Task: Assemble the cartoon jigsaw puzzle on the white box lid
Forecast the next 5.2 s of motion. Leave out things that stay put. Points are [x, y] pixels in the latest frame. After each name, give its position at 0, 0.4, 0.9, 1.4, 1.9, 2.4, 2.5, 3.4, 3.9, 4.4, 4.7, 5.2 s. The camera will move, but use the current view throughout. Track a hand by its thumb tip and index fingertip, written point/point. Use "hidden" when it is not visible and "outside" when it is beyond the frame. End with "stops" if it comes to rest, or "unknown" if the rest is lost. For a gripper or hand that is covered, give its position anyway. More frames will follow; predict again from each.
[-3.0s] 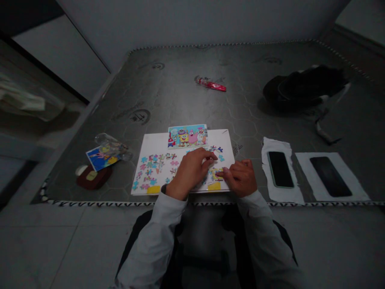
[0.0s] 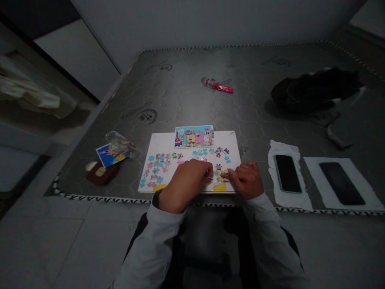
purple and blue jigsaw piece: hidden [209, 167] [207, 169] [206, 168] [217, 161] [220, 162] [221, 162] [219, 164] [221, 165] [223, 165] [221, 166] [220, 167]
left hand: [207, 177]/[209, 178] [205, 165]/[207, 165] [204, 170]/[205, 169] [204, 168]/[204, 165] [216, 161]/[218, 158] [218, 160]/[221, 159] [218, 160]/[222, 160] [217, 163]/[217, 161] [219, 162]/[219, 162] [220, 162]/[222, 162] [217, 166]/[216, 165] [217, 166]/[216, 166]
right hand: [228, 170]/[224, 178] [228, 170]/[224, 177] [229, 170]/[224, 177] [228, 170]/[223, 177] [228, 170]/[224, 178] [229, 169]/[222, 176] [229, 169]/[222, 175] [227, 166]/[230, 169] [227, 165]/[230, 169] [226, 165]/[228, 169] [224, 164]/[229, 171] [223, 164]/[228, 170]

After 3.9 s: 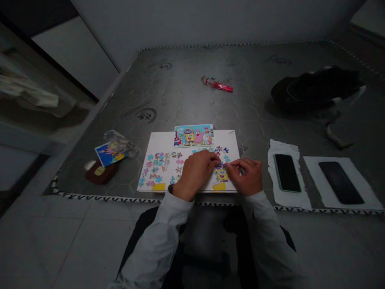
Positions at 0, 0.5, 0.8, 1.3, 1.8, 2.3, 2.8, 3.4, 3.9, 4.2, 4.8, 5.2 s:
small multicolored jigsaw piece: hidden hidden hidden hidden hidden hidden [207, 174] [207, 173] [212, 168] [214, 165] stops
left hand: [218, 162]/[218, 161] [220, 161]/[221, 161] [216, 165]/[215, 164] [217, 165]/[215, 165] [217, 166]/[215, 165] [207, 162]/[206, 160] [195, 163]/[193, 162] [205, 178]/[206, 170] [210, 166]/[211, 165] [212, 162]/[213, 160] stops
right hand: [226, 164]/[229, 168] [226, 164]/[228, 168] [224, 164]/[228, 170] [223, 163]/[228, 169] [228, 162]/[232, 163] [232, 161]/[233, 159] [225, 165]/[226, 160] [228, 163]/[228, 161] [224, 168]/[223, 167] [220, 171]/[218, 169] stops

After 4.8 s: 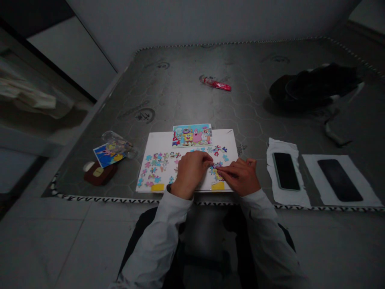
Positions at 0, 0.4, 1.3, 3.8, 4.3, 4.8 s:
left hand: [211, 162]/[211, 161] [212, 163]/[211, 162] [208, 167]/[206, 167] [146, 163]/[150, 158] [155, 167]/[159, 161] [169, 186]/[173, 174]
right hand: [218, 171]/[217, 169] [218, 171]/[217, 169] [217, 171]/[216, 169] [246, 167]/[241, 181] [245, 168]/[240, 180] [241, 167]/[239, 180]

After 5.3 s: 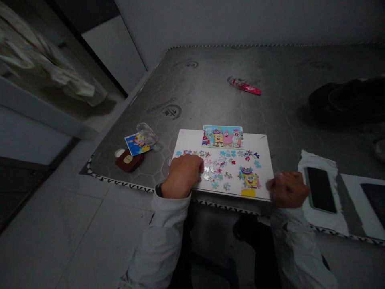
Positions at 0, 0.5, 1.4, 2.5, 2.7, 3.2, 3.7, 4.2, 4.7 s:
light blue jigsaw piece: hidden [218, 171] [236, 172] [245, 172] stops
left hand: [196, 179]/[201, 173] [215, 168]/[218, 169] [237, 165]/[240, 167] [244, 166]/[246, 166] [240, 167]/[242, 165] [242, 173]/[242, 167] [244, 172]/[242, 169] [244, 172]/[239, 170] [243, 172]/[238, 170]
right hand: [277, 176]/[270, 188] [277, 175]/[270, 188] [278, 174]/[271, 187] [246, 179]/[250, 174] stops

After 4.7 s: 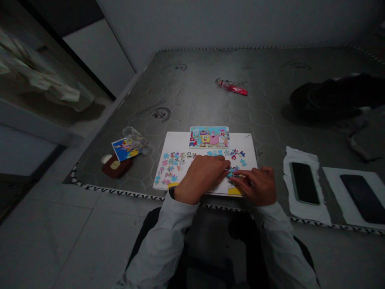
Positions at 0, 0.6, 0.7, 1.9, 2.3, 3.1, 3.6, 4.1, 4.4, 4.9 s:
left hand: [228, 171]/[223, 170] [227, 171]/[223, 170] [227, 170]/[222, 170] [220, 171]/[217, 173] [220, 170]/[216, 173] [222, 172]/[216, 173] [221, 169]/[215, 171] [222, 180]/[220, 170] stops
right hand: [231, 178]/[235, 173] [232, 177]/[234, 172] [232, 177]/[234, 172] [234, 175]/[232, 173] [232, 176]/[232, 178] [232, 175]/[235, 181] stops

